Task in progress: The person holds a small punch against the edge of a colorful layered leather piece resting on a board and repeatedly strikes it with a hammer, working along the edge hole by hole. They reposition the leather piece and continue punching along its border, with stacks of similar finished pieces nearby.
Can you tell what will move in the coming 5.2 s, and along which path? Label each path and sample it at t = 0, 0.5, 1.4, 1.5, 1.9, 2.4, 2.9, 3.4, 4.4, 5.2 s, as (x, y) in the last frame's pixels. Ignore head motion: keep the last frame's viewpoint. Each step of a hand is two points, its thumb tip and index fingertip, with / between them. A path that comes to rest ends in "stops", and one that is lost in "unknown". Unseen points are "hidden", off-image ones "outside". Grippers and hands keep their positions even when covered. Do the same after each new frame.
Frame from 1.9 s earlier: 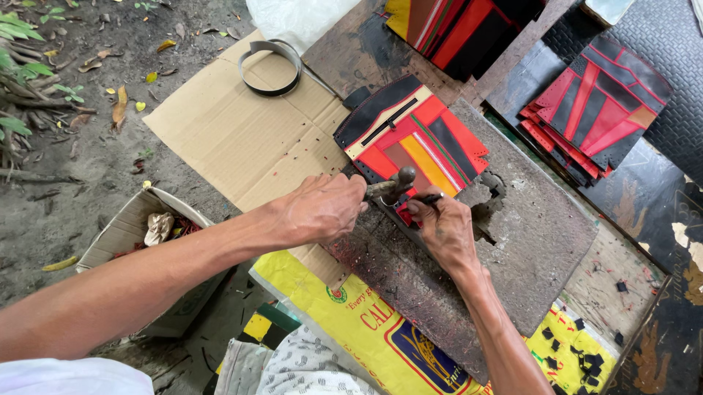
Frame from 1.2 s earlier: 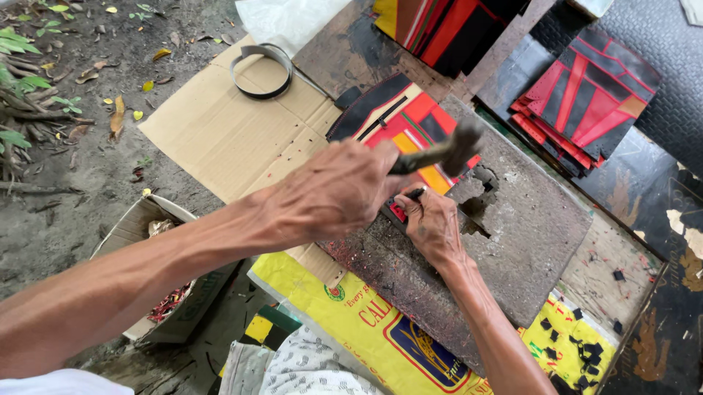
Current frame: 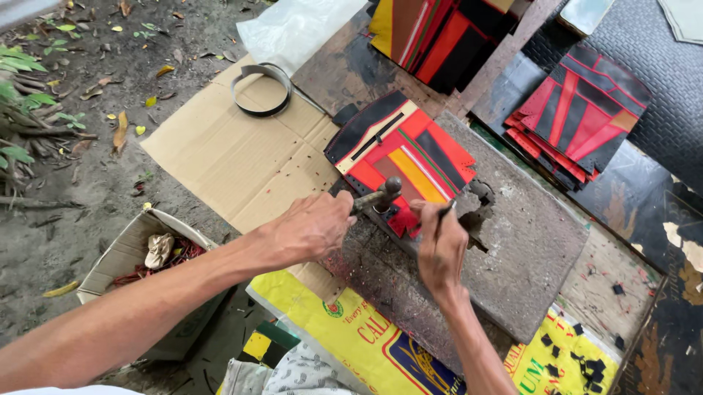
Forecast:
wooden-handled ball-peen hammer: (358, 204) (331, 193) (325, 162) (316, 166) (310, 173) stops
small dark metal hole punch: (445, 211) (491, 163) (449, 230) (428, 215) (418, 217) (450, 234) (392, 250) (441, 240) hidden hidden
red and black patchwork leather piece with yellow stripe: (402, 163) (402, 163) (466, 193) (466, 193) (467, 193) (462, 194) (450, 205) (447, 203) (439, 223) (451, 209)
left hand: (352, 222)/(335, 214) (347, 204)/(339, 206) (335, 169)/(322, 164) (320, 177)/(311, 165) (373, 187)/(371, 169) (382, 196)/(389, 192) (388, 199)/(382, 177) (382, 200)/(380, 182) (401, 204)/(381, 191) (394, 208)/(385, 188)
right hand: (427, 204)/(418, 205) (479, 156)/(479, 155) (440, 233)/(442, 221) (412, 220)/(424, 201) (413, 220)/(421, 201) (442, 216)/(442, 218) (399, 247)/(393, 215) (427, 232)/(413, 235) (476, 177)/(476, 161) (482, 166)/(493, 164)

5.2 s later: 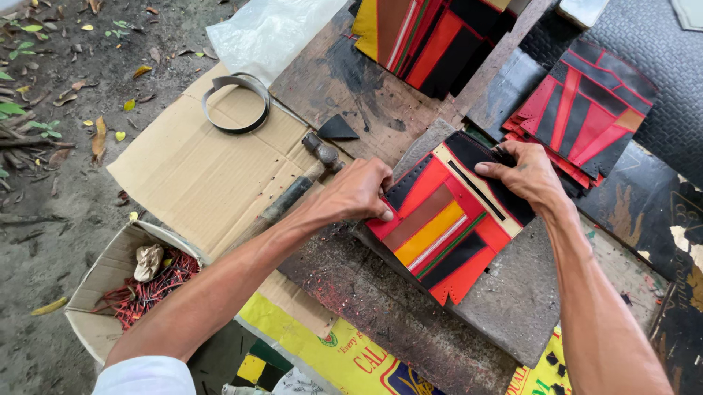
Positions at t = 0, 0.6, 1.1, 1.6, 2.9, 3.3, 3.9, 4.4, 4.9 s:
wooden-handled ball-peen hammer: (294, 191) (294, 191) (294, 191) (294, 191) (292, 183) (325, 197) (364, 222) (386, 192) (332, 221)
small dark metal hole punch: hidden (542, 157) (426, 223) (413, 219) (405, 211) (401, 208) (401, 210) (398, 208) (394, 206)
left hand: (387, 218)/(377, 196) (386, 213)/(381, 194) (386, 211)/(381, 194) (389, 211)/(383, 193) (301, 195)/(286, 190) (348, 205)/(328, 205) (383, 220)/(350, 211) (394, 212)/(369, 203) (343, 226)/(317, 222)
right hand: (479, 169)/(489, 165) (532, 144)/(505, 163) (412, 217)/(415, 219) (403, 217)/(402, 218) (391, 210)/(394, 214) (386, 208)/(393, 212) (389, 208)/(390, 208) (391, 206)/(394, 207) (383, 207)/(391, 208)

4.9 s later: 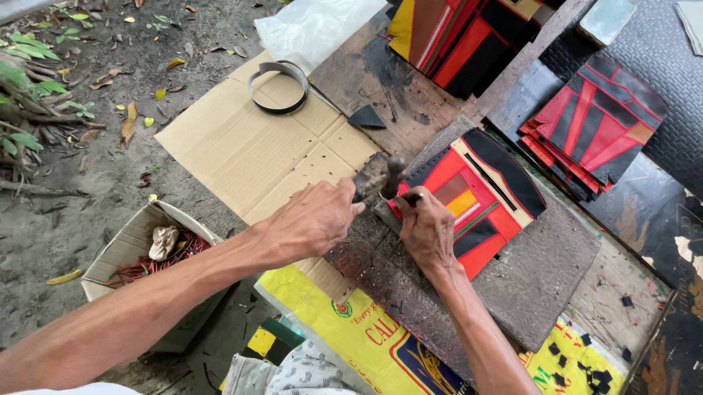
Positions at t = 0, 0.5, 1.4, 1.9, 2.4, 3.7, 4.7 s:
wooden-handled ball-peen hammer: (359, 195) (368, 199) (367, 199) (398, 186) (398, 182) (366, 203) (373, 186)
small dark metal hole punch: (411, 197) (427, 193) (420, 199) (417, 202) (415, 202) (436, 209) (432, 209)
left hand: (364, 207)/(340, 203) (365, 217)/(347, 210) (364, 219)/(346, 208) (399, 201)/(373, 190) (404, 195)/(375, 190) (361, 218)/(343, 210) (378, 200)/(357, 191)
right hand: (401, 198)/(408, 199) (416, 193)/(415, 201) (410, 201)/(412, 205) (410, 202)/(412, 201) (406, 203)/(410, 204) (428, 204)/(426, 211) (415, 207)/(419, 213)

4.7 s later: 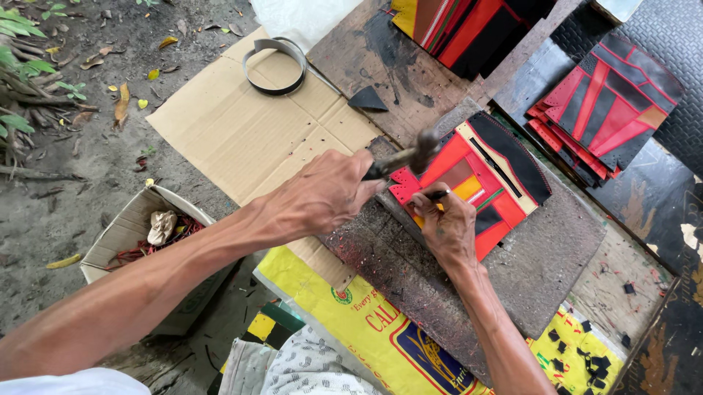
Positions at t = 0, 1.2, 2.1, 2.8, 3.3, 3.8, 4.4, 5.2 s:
wooden-handled ball-peen hammer: (375, 171) (414, 181) (370, 187) (373, 188) (387, 179) (441, 153) (375, 194) (376, 196)
left hand: (379, 186)/(358, 177) (422, 192)/(390, 183) (370, 204)/(349, 197) (368, 205)/(348, 197) (391, 195)/(368, 188) (440, 182)/(412, 176) (377, 205)/(354, 199) (376, 209)/(356, 200)

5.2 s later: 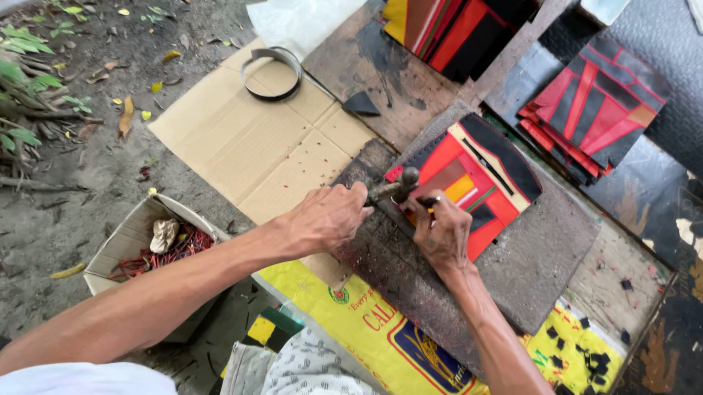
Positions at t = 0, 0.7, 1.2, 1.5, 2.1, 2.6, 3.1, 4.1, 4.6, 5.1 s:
wooden-handled ball-peen hammer: (372, 197) (376, 197) (376, 198) (374, 196) (421, 194) (410, 188) (379, 191) (379, 201) stops
small dark metal hole punch: (426, 202) (442, 206) (438, 208) (436, 208) (433, 206) (428, 205) (426, 203) (449, 212) (446, 210) (439, 212)
left hand: (373, 210)/(353, 202) (371, 211)/(354, 201) (372, 214)/(352, 206) (370, 213)/(352, 203) (415, 206)/(393, 192) (411, 201)/(384, 193) (378, 214)/(353, 208) (375, 217)/(355, 209) (374, 218)/(354, 209) (376, 212)/(359, 204)
right hand: (413, 199)/(419, 202) (436, 205)/(430, 210) (431, 207)/(428, 208) (429, 207)/(426, 210) (423, 207)/(425, 206) (421, 208)/(422, 205) (413, 205)/(423, 205) (441, 212)/(435, 214) (438, 210)/(435, 214) (427, 212)/(431, 214)

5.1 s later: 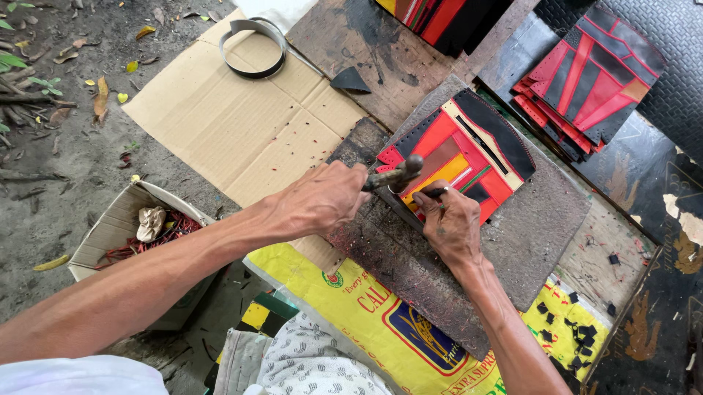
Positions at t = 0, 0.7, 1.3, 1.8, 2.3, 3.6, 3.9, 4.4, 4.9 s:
wooden-handled ball-peen hammer: (372, 181) (435, 160) (431, 138) (367, 181) (369, 164) (354, 133) (358, 129) (362, 128) (357, 124)
small dark metal hole punch: (432, 193) (427, 193) (420, 192) (419, 191) (422, 190) (406, 173) (424, 171) (418, 179) (413, 179)
red and black patchwork leather piece with yellow stripe: (457, 165) (457, 165) (457, 165) (457, 165) (457, 165) (436, 146) stops
left hand: (369, 194)/(351, 187) (427, 183)/(399, 169) (448, 174)/(428, 151) (373, 193)/(349, 185) (374, 181)/(352, 177) (386, 166)/(354, 136) (386, 168)/(353, 141) (389, 168)/(355, 140) (383, 150)/(349, 129)
right hand: (420, 193)/(424, 195) (417, 191)/(425, 194) (408, 191)/(417, 191) (411, 194)/(416, 191) (411, 193)/(418, 193) (393, 173)/(401, 174) (412, 168)/(413, 173) (412, 180)/(413, 180) (399, 179)/(407, 182)

